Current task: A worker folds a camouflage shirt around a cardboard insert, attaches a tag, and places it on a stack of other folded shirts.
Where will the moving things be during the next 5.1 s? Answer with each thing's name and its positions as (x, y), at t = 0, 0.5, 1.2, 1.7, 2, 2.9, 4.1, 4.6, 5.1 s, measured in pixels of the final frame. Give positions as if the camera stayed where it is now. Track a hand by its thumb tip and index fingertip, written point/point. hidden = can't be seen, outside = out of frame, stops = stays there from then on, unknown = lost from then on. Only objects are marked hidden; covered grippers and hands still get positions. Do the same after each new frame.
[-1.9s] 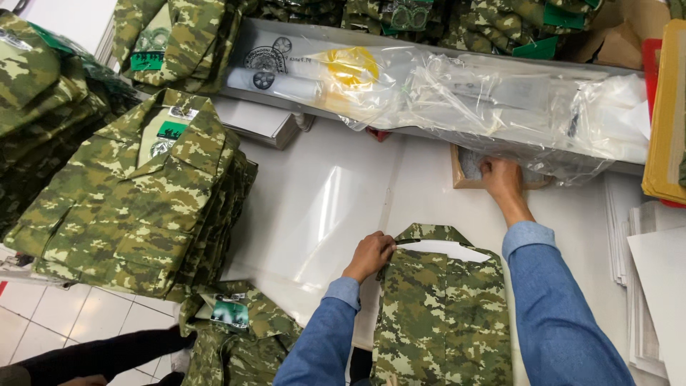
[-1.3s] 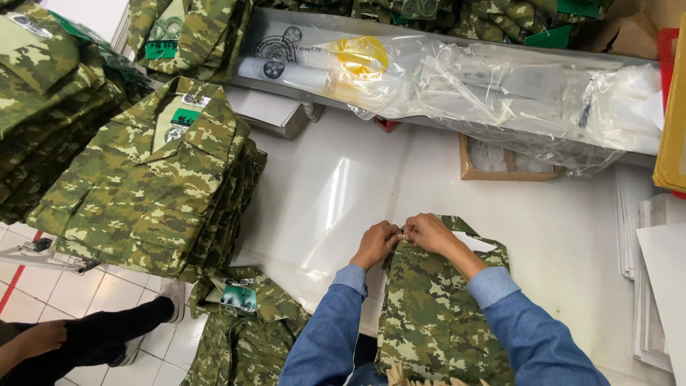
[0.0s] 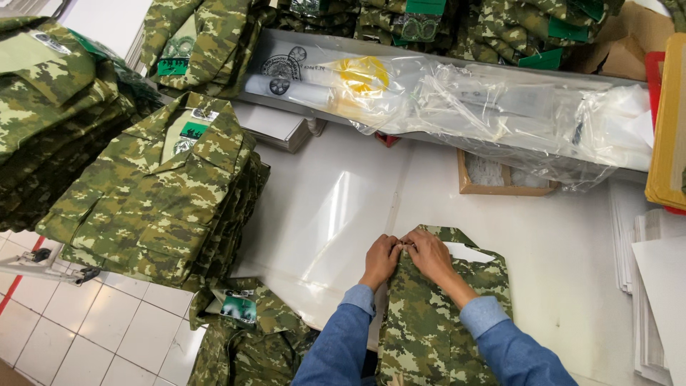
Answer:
left hand: (405, 246)/(402, 250) (419, 246)/(422, 235) (433, 248)/(420, 220) (434, 252)/(425, 230) (429, 251)/(423, 231) (450, 253)/(453, 243) (476, 265)/(468, 259) (476, 260)/(470, 257) (474, 258)/(468, 255)
right hand: (409, 251)/(407, 247) (445, 244)/(447, 231) (460, 250)/(467, 251) (454, 250)/(457, 251) (455, 251)/(454, 250) (467, 251)/(465, 249) (477, 254)/(477, 252) (473, 179)/(468, 167) (480, 192)/(477, 194)

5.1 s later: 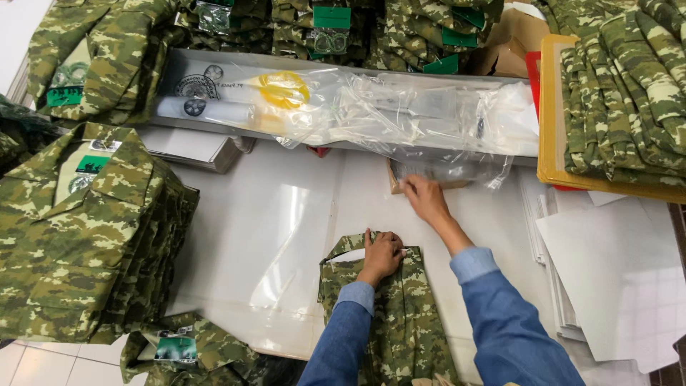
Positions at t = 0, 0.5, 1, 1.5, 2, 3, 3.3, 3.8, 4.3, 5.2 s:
folded camouflage shirt: (386, 311) (391, 316) (390, 315) (385, 312) (360, 293) (370, 296) (362, 297) (501, 108) (494, 111) (494, 111)
long-sleeved camouflage shirt: (188, 354) (188, 354) (188, 354) (188, 354) (188, 354) (188, 354) (188, 354) (188, 354) (188, 354) outside
left hand: (409, 255)/(405, 253) (408, 257)/(406, 253) (409, 257)/(405, 255) (360, 307)/(329, 288) (382, 343)/(382, 343) (333, 293)/(309, 278) (331, 318)/(305, 309) (450, 192)/(437, 156) (296, 307)/(283, 295) outside
right hand: (405, 192)/(403, 195) (408, 252)/(410, 249) (404, 249)/(405, 246) (427, 281)/(429, 264) (365, 320)/(355, 285) (413, 289)/(420, 283) (402, 308)/(422, 288) (523, 147)/(561, 119) (453, 253)/(461, 229) outside/(263, 363)

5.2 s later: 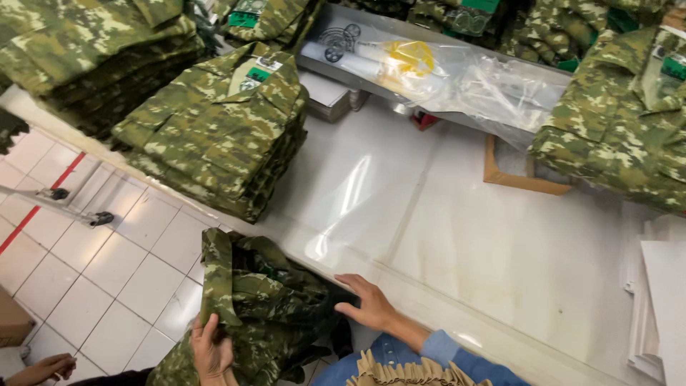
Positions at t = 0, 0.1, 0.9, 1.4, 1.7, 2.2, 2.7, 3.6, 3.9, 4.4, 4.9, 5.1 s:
long-sleeved camouflage shirt: (257, 311) (230, 313) (142, 358) (266, 327) (407, 362) (463, 276) (487, 249) (490, 212) (495, 219) (503, 216) (494, 241) (506, 240)
left hand: (215, 313)/(210, 300) (206, 324)/(201, 308) (199, 264)/(208, 246) (248, 233)/(251, 240) (283, 270)/(275, 281) (423, 247)/(419, 221) (431, 241)/(435, 226) (450, 210)/(446, 191) (450, 192)/(448, 182) (460, 182)/(450, 190) (411, 197)/(404, 201) (407, 185)/(405, 192)
right hand: (338, 310)/(337, 280) (284, 322)/(291, 275) outside (488, 278)/(481, 277) (668, 365)/(661, 377) (476, 265)/(498, 256) (479, 259)/(472, 255) (483, 222)/(493, 207) (474, 203)/(479, 192) (464, 185)/(463, 195) (506, 252)/(503, 257) (528, 257)/(528, 263)

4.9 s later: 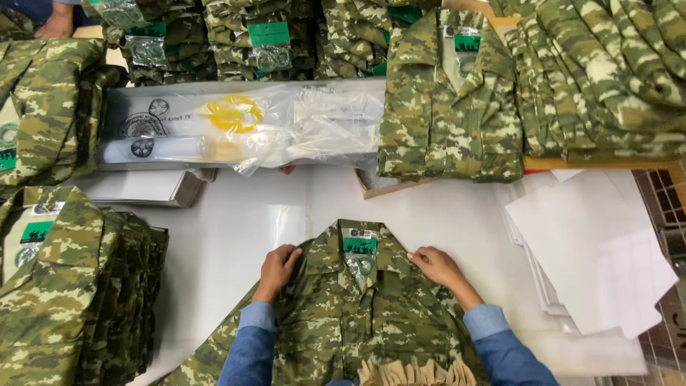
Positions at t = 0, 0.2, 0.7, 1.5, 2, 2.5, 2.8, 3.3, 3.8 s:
long-sleeved camouflage shirt: (364, 316) (359, 324) outside (339, 305) (344, 302) (350, 300) (353, 291) (345, 288) (352, 283)
left hand: (301, 254)/(298, 258) (281, 260)/(284, 266) (220, 184)/(199, 190) (206, 231)/(214, 213) (293, 338)/(288, 312) (342, 248)/(337, 234) (292, 183)/(290, 178) (297, 257)/(288, 232) (328, 290)/(318, 266)
right hand: (412, 260)/(413, 262) (426, 267)/(429, 270) outside outside (422, 354)/(443, 330) (459, 227)/(464, 231) (453, 227)/(461, 236) (471, 212)/(478, 219) (476, 252)/(491, 260)

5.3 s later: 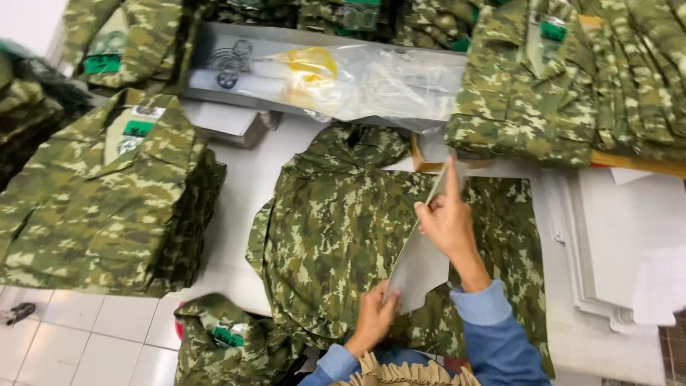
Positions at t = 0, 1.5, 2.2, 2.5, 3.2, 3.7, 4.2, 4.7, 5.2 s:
long-sleeved camouflage shirt: (375, 252) (411, 190) (412, 213) (411, 214) (406, 214) (406, 214) (399, 230) (389, 225) (404, 243)
white cardboard insert: (420, 249) (382, 259) (331, 243) (328, 240) (322, 242) (322, 238) (324, 243) (315, 242) (306, 256)
left hand: (401, 296)/(401, 287) (259, 281)/(256, 284) (263, 245)/(252, 241) (252, 240)/(256, 238) (330, 247)/(314, 225) (349, 254)/(331, 227) (351, 254)/(332, 226) (351, 251)/(328, 219) (327, 247)/(325, 231)
right hand: (424, 210)/(452, 165) (426, 248)/(431, 241) (378, 223)/(379, 216) (377, 225)/(377, 218) (376, 251)/(389, 239) (403, 258)/(419, 231) (399, 191)/(400, 180) (394, 232)/(380, 224) (333, 271)/(338, 242)

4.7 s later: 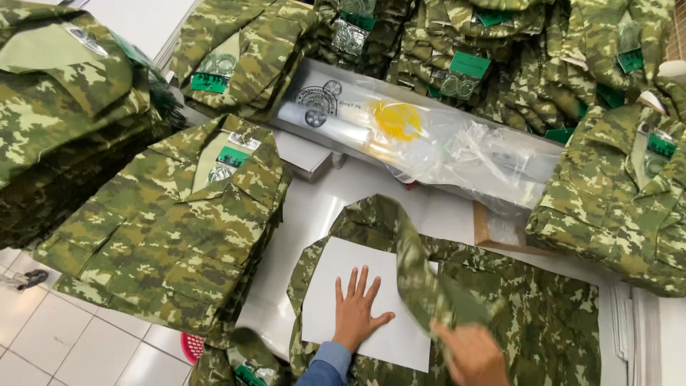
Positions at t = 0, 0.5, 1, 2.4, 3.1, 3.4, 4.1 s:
long-sleeved camouflage shirt: (450, 311) (456, 329) (447, 334) (458, 344) (458, 358) (466, 350) (456, 352)
white cardboard insert: (364, 306) (349, 317) stops
left hand: (395, 321)/(381, 283) (371, 310)/(372, 292) (347, 280)/(347, 278) (423, 319)/(428, 293) (401, 305)/(402, 302) (405, 310)/(404, 311) (355, 283)/(346, 295)
right hand: (454, 320)/(442, 309) (372, 338)/(383, 308) (384, 376)/(386, 377) (578, 325)/(577, 304) (547, 355)/(567, 333) (490, 316)/(498, 290) (406, 332)/(414, 299)

